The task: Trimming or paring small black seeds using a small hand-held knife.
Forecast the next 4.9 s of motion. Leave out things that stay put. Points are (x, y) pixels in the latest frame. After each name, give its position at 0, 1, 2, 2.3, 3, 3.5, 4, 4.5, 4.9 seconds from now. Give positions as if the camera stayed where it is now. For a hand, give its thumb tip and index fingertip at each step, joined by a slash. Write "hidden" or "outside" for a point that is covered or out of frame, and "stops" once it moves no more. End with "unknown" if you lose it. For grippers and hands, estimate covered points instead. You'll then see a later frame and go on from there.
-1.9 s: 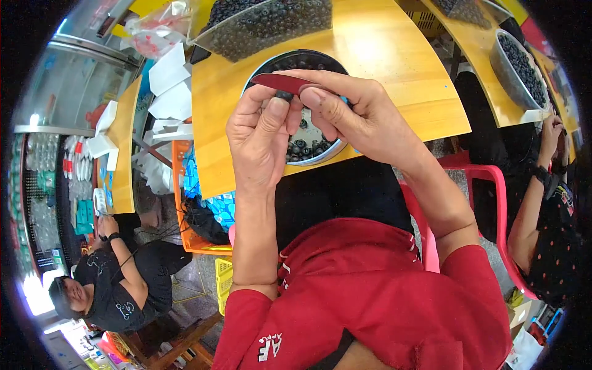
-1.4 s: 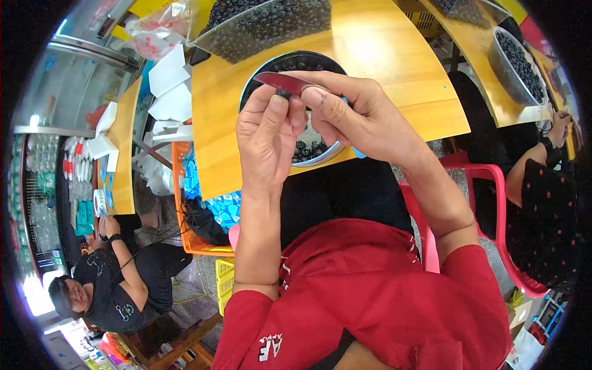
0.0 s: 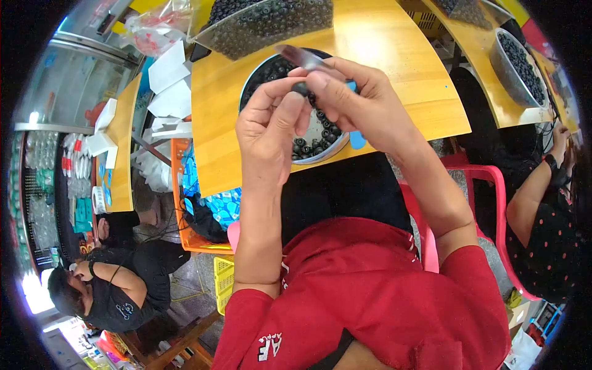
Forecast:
small knife with blue handle: (328, 73) (326, 81) (326, 79) (339, 64) (343, 66) (337, 60) (327, 66) stops
small black seed: (300, 90) hidden hidden hidden (317, 82) (306, 76) stops
left hand: (294, 97)/(301, 83) (392, 142)/(398, 126) (401, 163)/(406, 151) (390, 164)/(402, 150) (318, 97)/(314, 75) (299, 84)/(306, 68) (302, 87)/(305, 70) (297, 89)/(298, 67) (298, 86)/(301, 65)
right hand: (315, 76)/(297, 73) (315, 91)/(307, 93) (315, 87)/(306, 91) (326, 68)/(317, 83) (334, 67)/(325, 81) (341, 62)/(312, 59) (331, 71)/(304, 78) (338, 65)/(307, 85) (338, 62)/(314, 94)

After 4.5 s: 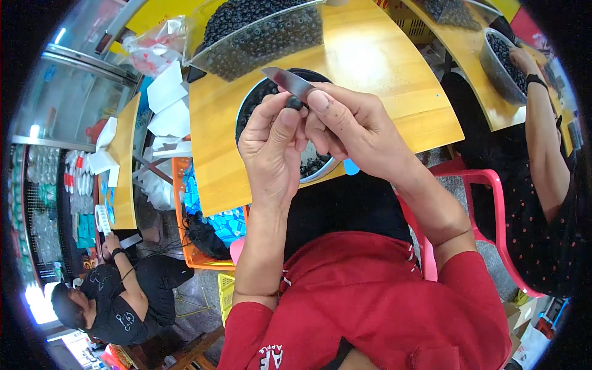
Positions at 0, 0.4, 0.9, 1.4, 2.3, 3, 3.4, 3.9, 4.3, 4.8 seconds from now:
small knife with blue handle: (312, 93) (313, 93) (312, 92) (328, 74) (322, 93) (325, 92) (329, 92) (329, 89) (325, 86) (324, 91)
small black seed: hidden hidden hidden hidden (292, 112) (288, 107) (292, 113) (302, 108) (303, 104) (295, 110)
left hand: (288, 114)/(287, 92) (288, 112)/(290, 91) (286, 113)/(290, 95) (268, 109)/(276, 107) (298, 123)/(289, 103) (287, 117)/(287, 97) (289, 123)/(287, 98) (299, 123)/(292, 101) stops
right hand: (323, 91)/(296, 112) (324, 88)/(303, 120) (317, 93)/(299, 120) (332, 75)/(302, 74) (302, 105)/(295, 98) (302, 111)/(296, 102) (307, 110)/(299, 105) (309, 99)/(307, 104) (315, 96)/(308, 105) (312, 103)/(303, 103)

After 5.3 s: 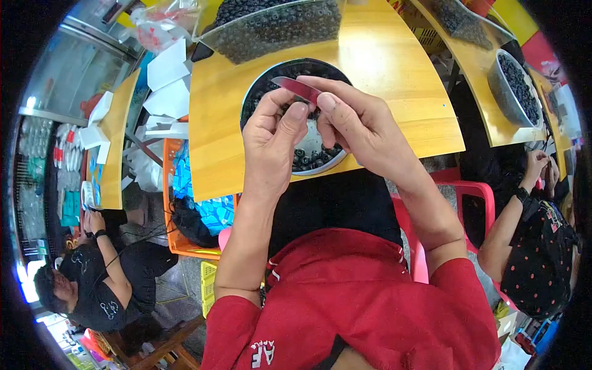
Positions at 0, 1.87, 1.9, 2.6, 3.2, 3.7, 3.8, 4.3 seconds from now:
small knife with blue handle: (320, 97) (322, 93) (322, 93) (324, 92) (323, 93) (328, 89) (335, 84) (342, 85)
right hand: (327, 97)/(302, 79) (329, 89)/(303, 81) (329, 88)/(303, 80) (329, 91)/(310, 101) (326, 94)/(303, 94) (326, 90)/(310, 97) (327, 86)/(313, 95) (320, 97)/(315, 91)

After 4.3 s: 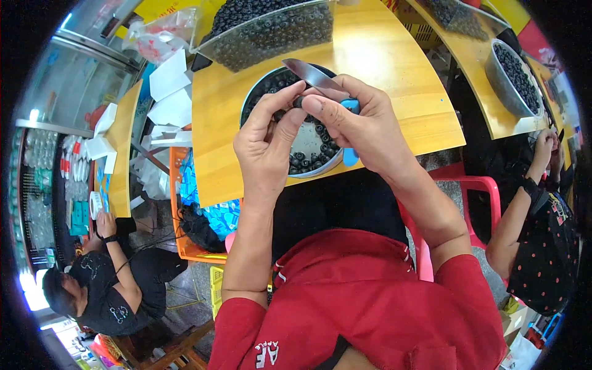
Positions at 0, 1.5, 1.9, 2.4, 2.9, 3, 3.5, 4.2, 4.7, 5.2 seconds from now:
small knife with blue handle: (333, 88) (342, 68) (339, 68) (329, 79) (339, 84) (339, 83) (318, 91) stops
small black seed: hidden hidden hidden (294, 92) (307, 96) (307, 95) (296, 95) (294, 94) (291, 96) (287, 94)
left hand: (303, 113)/(301, 89) (296, 150)/(302, 143) (300, 142)/(305, 134) (291, 96)/(296, 80) (308, 104)/(304, 89) (304, 105)/(303, 91) (287, 95)/(297, 84) (284, 99)/(292, 84) (279, 105)/(287, 87) (277, 100)/(285, 82)
right hand: (312, 101)/(307, 95) (343, 72)/(318, 77) (340, 72)/(315, 73) (328, 81)/(308, 85) (317, 91)/(317, 91) (319, 90)/(317, 93) (321, 89)/(300, 76) (321, 91)/(298, 82) stops

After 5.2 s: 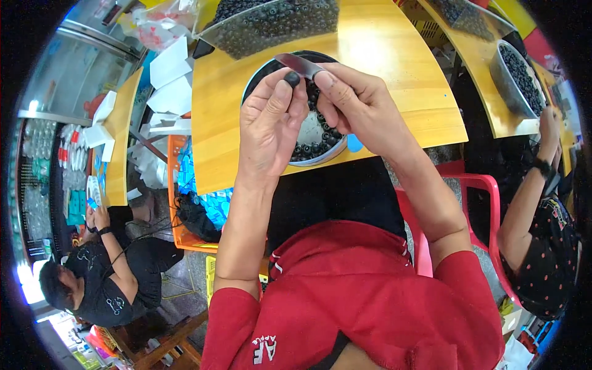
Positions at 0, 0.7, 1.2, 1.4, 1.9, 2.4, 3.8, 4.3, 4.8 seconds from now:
small knife with blue handle: (320, 75) (325, 76) (323, 75) (321, 79) (341, 75) (345, 71) (320, 86) (322, 79) (318, 79)
small black seed: (291, 80) (299, 82) (298, 83) (296, 83) (302, 83) (313, 86) (295, 91) (295, 87) (294, 85)
left hand: (281, 85)/(290, 68) (287, 85)/(295, 69) (289, 89)/(293, 72) (287, 88)/(292, 71) (290, 88)/(307, 69) (305, 93)/(316, 74) (286, 92)/(294, 81) (286, 95)/(292, 78) (283, 96)/(289, 80)
right hand: (325, 75)/(301, 67) (328, 77)/(303, 70) (326, 77)/(304, 72) (325, 77)/(301, 72) (319, 78)/(309, 69) (322, 75)/(313, 62) (320, 87)/(295, 73) (327, 81)/(299, 70) (319, 82)/(298, 71)

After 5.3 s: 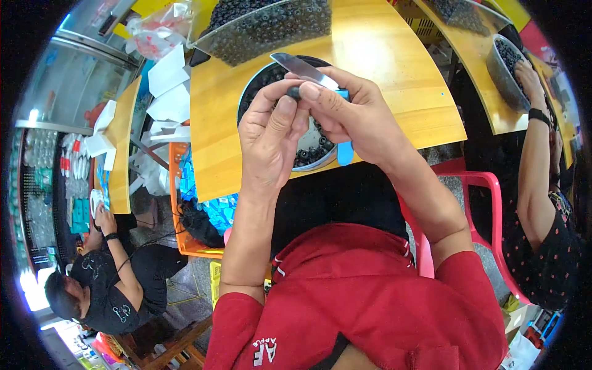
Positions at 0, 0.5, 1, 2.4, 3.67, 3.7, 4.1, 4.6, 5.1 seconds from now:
small knife with blue handle: (327, 82) (334, 70) (351, 61) (334, 80) (312, 83) (311, 82) (325, 80) (306, 95) (311, 85)
small black seed: hidden hidden hidden (304, 96) (288, 93) (286, 93) (298, 98) (284, 103) (288, 97)
left hand: (286, 99)/(294, 78) (267, 89)/(289, 82) (302, 150)/(305, 141) (297, 102)/(302, 90) (281, 103)/(285, 86) (281, 104)/(286, 87) (290, 102)/(294, 86) (281, 103)/(283, 93) (283, 106)/(283, 92)
right hand: (308, 87)/(295, 78) (321, 77)/(306, 71) (339, 63)/(320, 57) (315, 86)/(304, 81) (312, 87)/(293, 84) (312, 87)/(294, 86) (314, 84)/(298, 87) (308, 93)/(285, 86) (314, 86)/(294, 92)

